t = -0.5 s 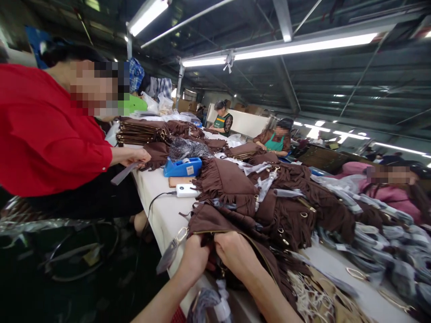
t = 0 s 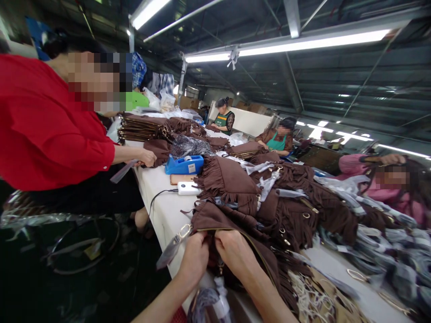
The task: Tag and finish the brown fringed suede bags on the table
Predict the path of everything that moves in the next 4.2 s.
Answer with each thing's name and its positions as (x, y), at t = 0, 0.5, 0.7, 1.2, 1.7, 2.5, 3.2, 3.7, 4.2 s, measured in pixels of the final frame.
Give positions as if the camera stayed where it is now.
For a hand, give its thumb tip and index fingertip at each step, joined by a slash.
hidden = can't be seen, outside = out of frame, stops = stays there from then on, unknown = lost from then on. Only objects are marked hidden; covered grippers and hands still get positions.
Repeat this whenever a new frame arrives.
brown fringed suede bag: (232, 247) (239, 248) (241, 244) (242, 241) (243, 244) (243, 245) (246, 245) stops
coiled strap wrapped in plastic: (210, 307) (204, 282) (204, 274) (208, 265) (205, 270) (208, 276) hidden hidden hidden
left hand: (211, 240)/(218, 238) (212, 235)/(212, 245) (217, 231)/(219, 240) (223, 232)/(215, 233) (219, 232)/(218, 238) (218, 235)/(218, 243) (219, 233)/(221, 243) (215, 234)/(221, 242) (214, 234)/(219, 244)
right hand: (221, 237)/(214, 243) (238, 230)/(237, 233) (241, 228)/(238, 229) (229, 229)/(226, 230) (225, 231)/(220, 238) (224, 234)/(222, 243) (226, 234)/(224, 246) stops

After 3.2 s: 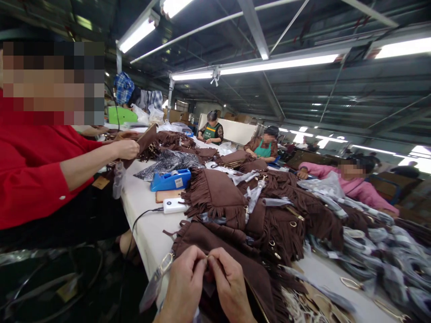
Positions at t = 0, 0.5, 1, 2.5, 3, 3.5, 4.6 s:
brown fringed suede bag: (232, 269) (232, 270) (233, 269) (242, 285) (229, 271) (224, 274) (229, 275)
left hand: (203, 258)/(206, 269) (200, 258)/(206, 269) (198, 259)/(204, 271) (213, 251)/(218, 266) (206, 271)/(213, 281) (170, 277)/(187, 268) outside
right hand: (211, 258)/(209, 273) (210, 256)/(209, 271) (208, 258)/(207, 274) (232, 322)/(225, 315) (218, 276)/(220, 262) outside outside

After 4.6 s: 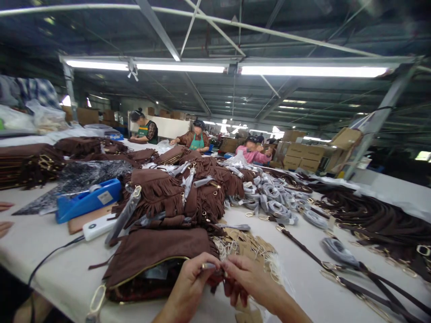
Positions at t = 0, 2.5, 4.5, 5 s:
brown fringed suede bag: (162, 260) (170, 255) (169, 261) (169, 261)
kraft paper hang tag with string: (248, 316) hidden outside outside
left hand: (217, 266)/(220, 276) (102, 258)/(92, 275) unknown
right hand: (220, 256)/(223, 277) (226, 244)/(224, 242) outside unknown

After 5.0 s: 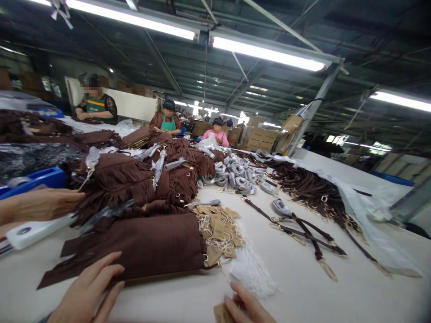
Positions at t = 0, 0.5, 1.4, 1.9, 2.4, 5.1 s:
brown fringed suede bag: (141, 246) (141, 246) (141, 246) (141, 246) (141, 246) (151, 249)
kraft paper hang tag with string: (239, 284) (259, 275) (199, 214) (168, 221) (145, 244) hidden
left hand: (120, 286)/(121, 273) (190, 291)/(204, 287) unknown

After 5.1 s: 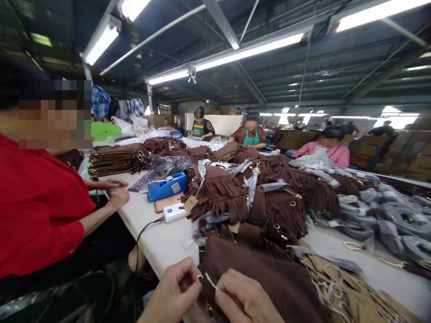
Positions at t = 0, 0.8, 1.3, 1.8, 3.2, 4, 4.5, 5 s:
brown fringed suede bag: (253, 278) (250, 278) (252, 276) (251, 276) (254, 299) (252, 304) (257, 303) (262, 312)
left hand: (200, 285)/(195, 286) (192, 300)/(190, 292) (199, 301)/(198, 279) (203, 283)/(203, 285) outside outside (204, 307)/(211, 321) (206, 322)/(210, 320)
right hand: (217, 288)/(222, 313) (213, 277)/(215, 289) (211, 277)/(213, 289) (212, 289)/(213, 293) unknown

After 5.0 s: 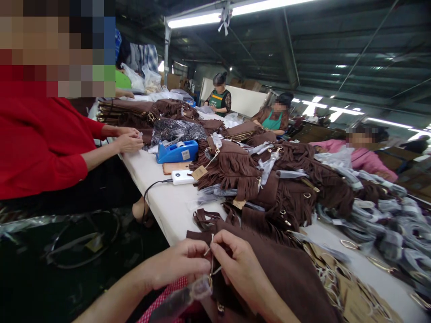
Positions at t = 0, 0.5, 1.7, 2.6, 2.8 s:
brown fringed suede bag: (266, 278) (260, 274) (293, 270) (276, 247) (261, 242)
kraft paper hang tag with string: hidden (233, 255) (275, 204) hidden hidden
left hand: (208, 273)/(210, 271) (215, 234)/(214, 232) (264, 198)/(251, 191) (244, 203)/(237, 202) (239, 200)/(230, 203)
right hand: (213, 244)/(214, 255) (211, 212)/(213, 219) (250, 174)/(249, 178) (255, 224)/(252, 226) (243, 221)/(237, 215)

